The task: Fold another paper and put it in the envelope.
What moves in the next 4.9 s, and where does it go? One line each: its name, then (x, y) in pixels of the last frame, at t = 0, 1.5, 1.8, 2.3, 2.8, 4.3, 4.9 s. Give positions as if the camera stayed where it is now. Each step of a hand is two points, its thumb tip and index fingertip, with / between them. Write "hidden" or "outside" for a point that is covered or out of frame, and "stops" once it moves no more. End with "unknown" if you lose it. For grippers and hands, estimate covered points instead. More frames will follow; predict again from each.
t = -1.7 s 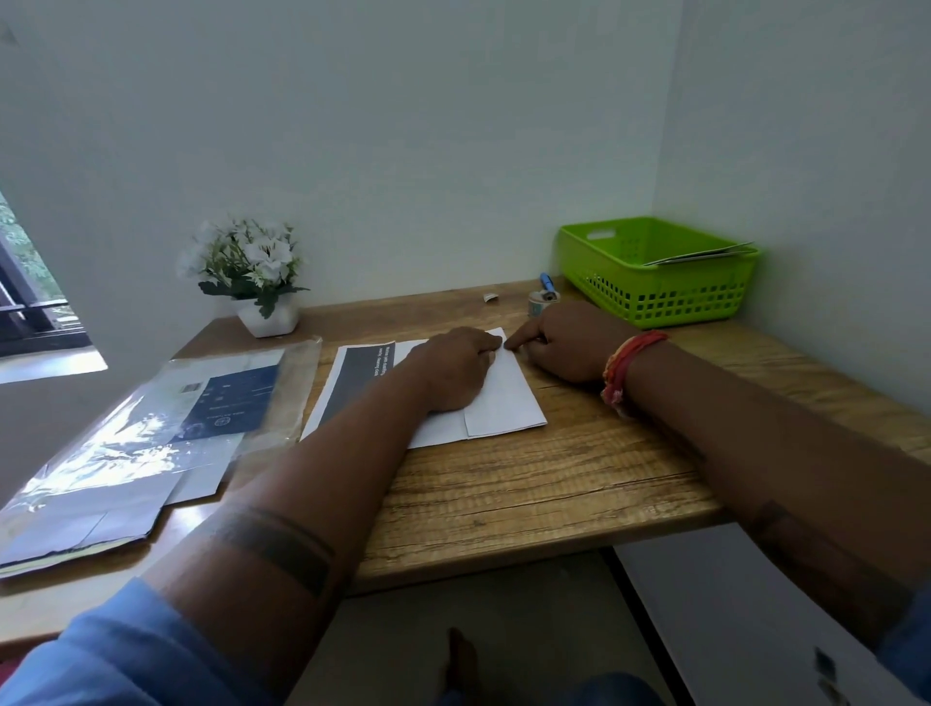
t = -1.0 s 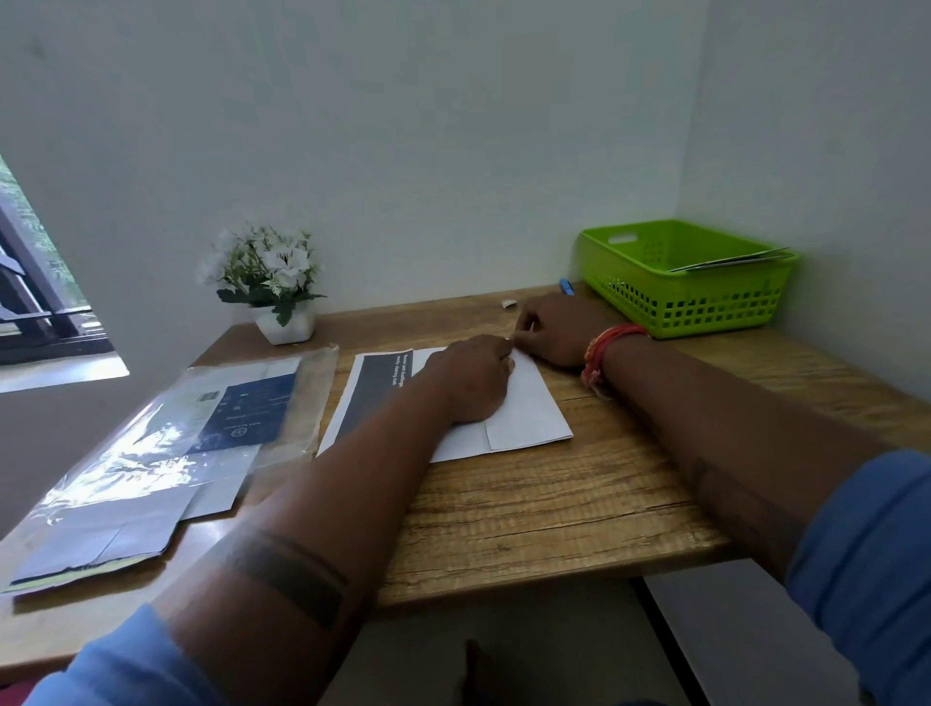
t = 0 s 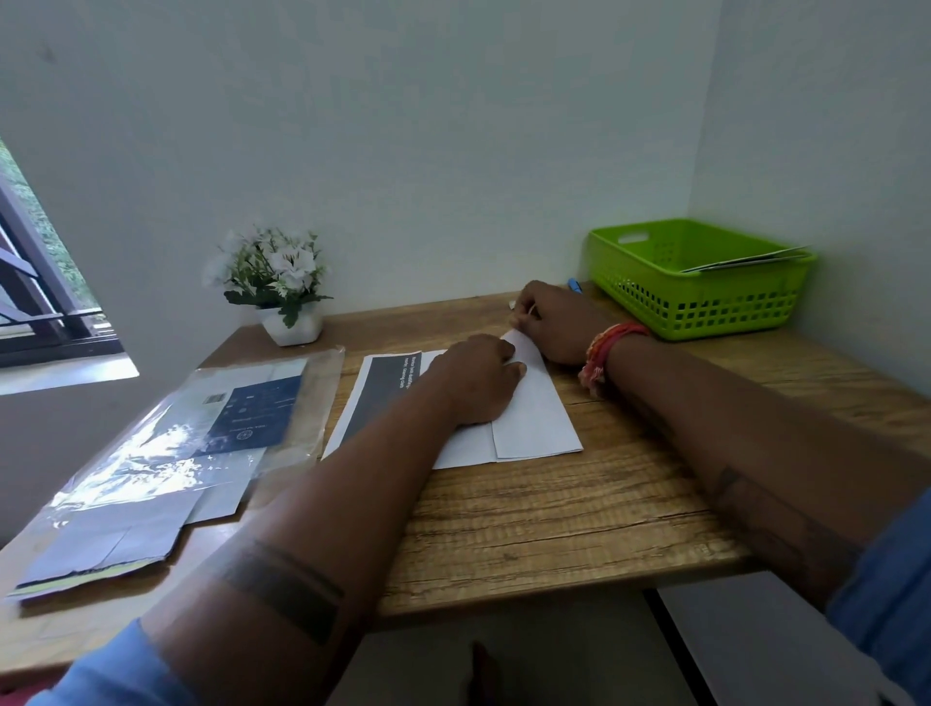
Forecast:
white paper with dark printed band: (458, 408) (471, 395) (473, 390) stops
left hand: (520, 361)/(509, 351) (460, 339)/(469, 336) (463, 357)/(448, 325) (459, 364)/(494, 347) (457, 368)/(490, 343) (459, 360)/(484, 348) (461, 358)/(477, 338)
right hand: (513, 320)/(520, 314) (493, 363)/(487, 355) (493, 358)/(487, 353) (493, 359)/(511, 353) (510, 393)/(529, 375) (506, 342)/(484, 331) (486, 328)/(519, 347)

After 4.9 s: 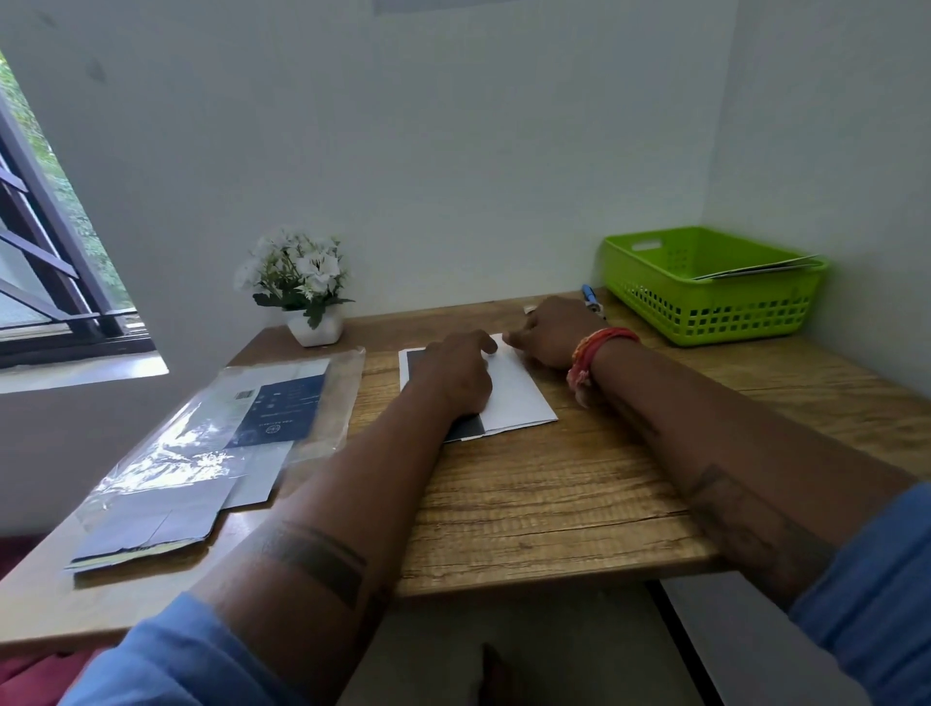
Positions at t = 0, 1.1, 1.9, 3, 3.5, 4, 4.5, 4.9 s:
white paper with dark printed band: (495, 390) (499, 388) (499, 383) (476, 387) (484, 389) stops
left hand: (478, 360)/(493, 341) (485, 359)/(481, 351) (498, 298)/(497, 341) (452, 336)/(466, 326) (468, 359)/(490, 344) (467, 360)/(488, 345) (466, 362)/(487, 344) (469, 363)/(473, 347)
right hand: (502, 331)/(534, 350) (502, 338)/(508, 321) (490, 310)/(496, 319) (484, 358)/(482, 356) (486, 356)/(498, 356) (493, 390)/(515, 381) (511, 416)/(512, 386) (512, 362)/(480, 355)

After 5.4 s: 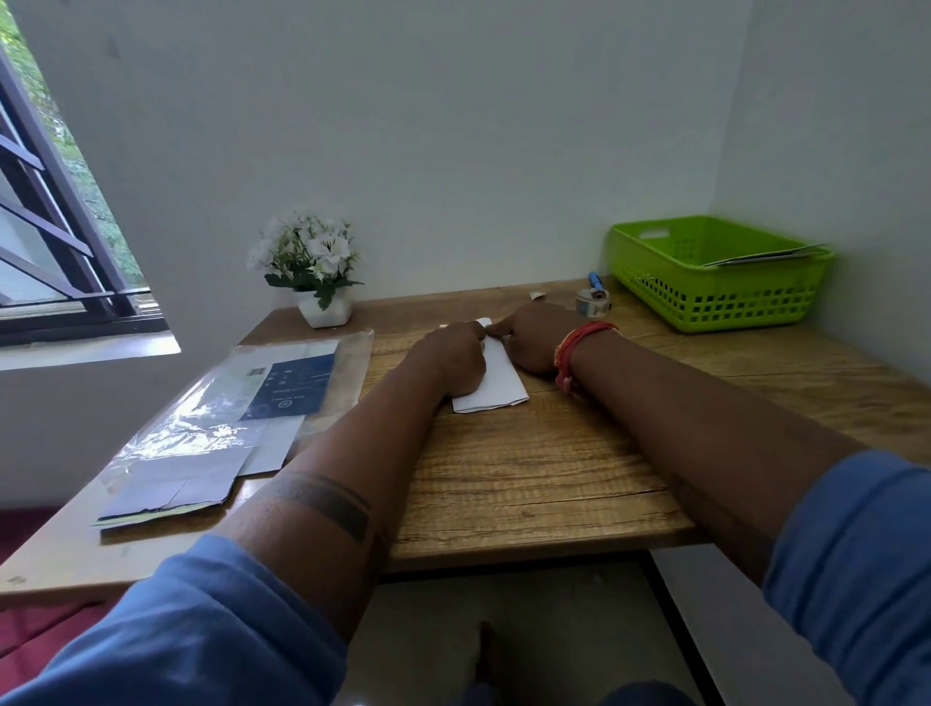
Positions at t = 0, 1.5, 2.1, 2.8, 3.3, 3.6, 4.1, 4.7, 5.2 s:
long white envelope: (175, 485) (175, 485) (175, 485) (183, 466) (166, 320) (202, 339) (375, 361) (380, 374) (377, 378)
left hand: (475, 344)/(479, 329) (473, 345)/(479, 324) (461, 310)/(467, 312) (81, 462)/(151, 433) (163, 330)/(122, 292) (189, 196)/(202, 189) (395, 281)/(396, 240) (459, 355)/(489, 322) (499, 355)/(489, 337)
right hand: (506, 335)/(485, 323) (509, 382)/(513, 321) (503, 317)/(506, 311) (172, 525)/(174, 486) (183, 272)/(178, 295) (252, 144)/(232, 147) (436, 270)/(439, 280) (509, 313)/(504, 302) (493, 321)/(491, 307)

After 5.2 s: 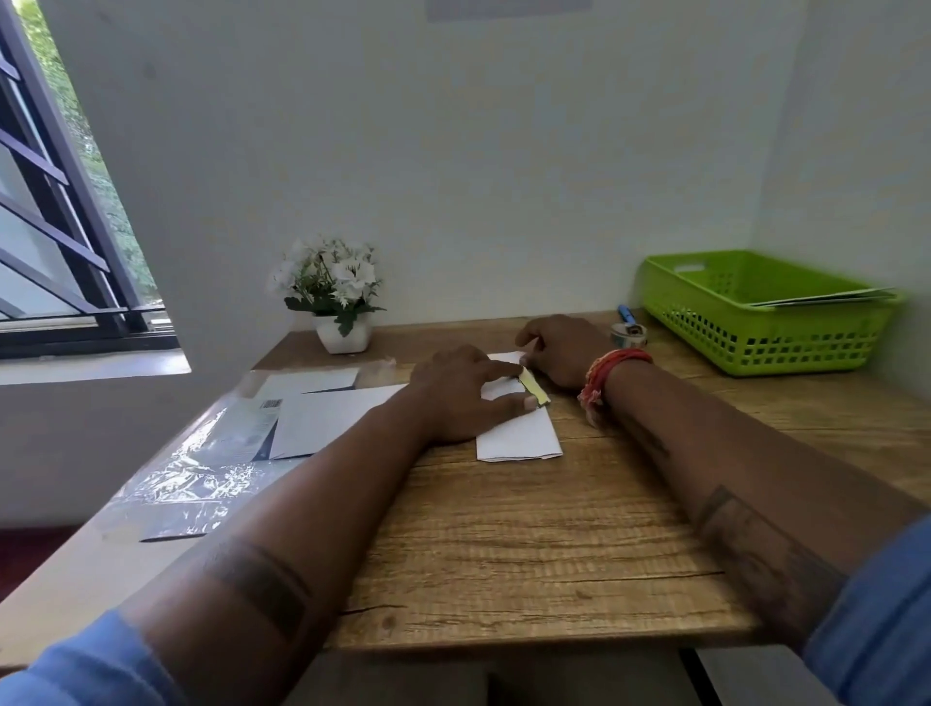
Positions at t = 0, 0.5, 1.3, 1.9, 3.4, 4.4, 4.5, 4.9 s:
white paper with dark printed band: (518, 426) (515, 427) (515, 428) (542, 372) (589, 317) (578, 339) (577, 337) (570, 338)
right hand: (523, 355)/(521, 340) (518, 358)/(522, 358) (519, 356)/(528, 355) (548, 322)/(555, 333) (611, 283)/(626, 281) (583, 321)/(602, 318) (581, 323)/(604, 318) (553, 340)/(568, 340)

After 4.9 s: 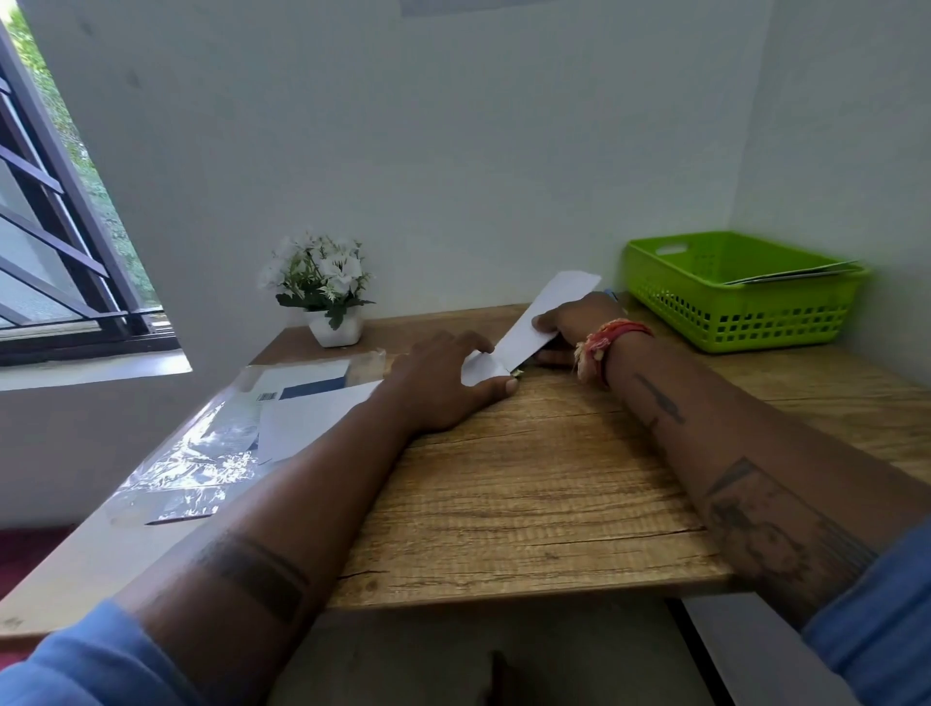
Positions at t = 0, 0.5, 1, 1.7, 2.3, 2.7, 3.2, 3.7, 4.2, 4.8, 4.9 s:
white paper with dark printed band: (538, 320) (521, 343) (511, 350) (503, 357) (489, 367) (496, 365) hidden hidden hidden hidden hidden
left hand: (519, 379)/(495, 351) (517, 383)/(487, 340) (519, 386)/(487, 341) (520, 385)/(488, 332) (523, 386)/(492, 333) (526, 384)/(496, 327) (487, 367)/(490, 366) (480, 365)/(498, 357) (504, 368)/(499, 368) (502, 362)/(487, 362) (501, 362)/(487, 361)
right hand: (535, 325)/(551, 325) (537, 314)/(545, 317) (545, 329)/(545, 344) (516, 346)/(530, 354) (504, 354)/(510, 369) (505, 338)/(514, 350) (513, 344)/(518, 361) (496, 364)/(512, 372) (507, 388)/(536, 383) (494, 370)/(535, 380) (495, 377)/(539, 382)

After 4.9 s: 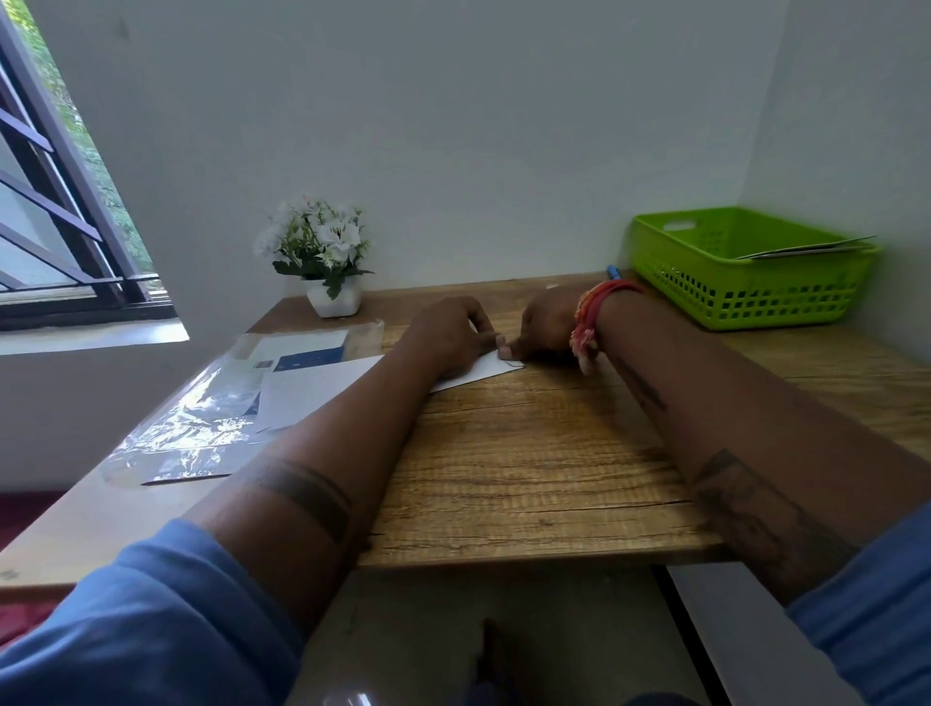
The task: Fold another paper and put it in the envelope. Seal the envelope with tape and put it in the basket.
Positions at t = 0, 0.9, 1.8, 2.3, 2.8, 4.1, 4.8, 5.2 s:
long white envelope: (386, 380) (395, 369) (585, 280) (548, 364) (523, 364) stops
small roll of tape: (616, 293) (616, 293) (616, 293) (616, 293) (616, 293) (532, 286) stops
left hand: (501, 335)/(486, 334) (494, 298)/(484, 308) (465, 268)/(458, 278) (458, 348)/(454, 324) (514, 365)/(500, 338) (513, 278)/(504, 268) (519, 270)/(512, 260) (521, 268)/(517, 265)
right hand: (495, 350)/(539, 356) (502, 330)/(531, 347) (498, 309)/(497, 259) (512, 391)/(517, 354) (540, 370)/(549, 338) (548, 290)/(542, 281) (550, 284)/(541, 282) (556, 287)/(544, 280)

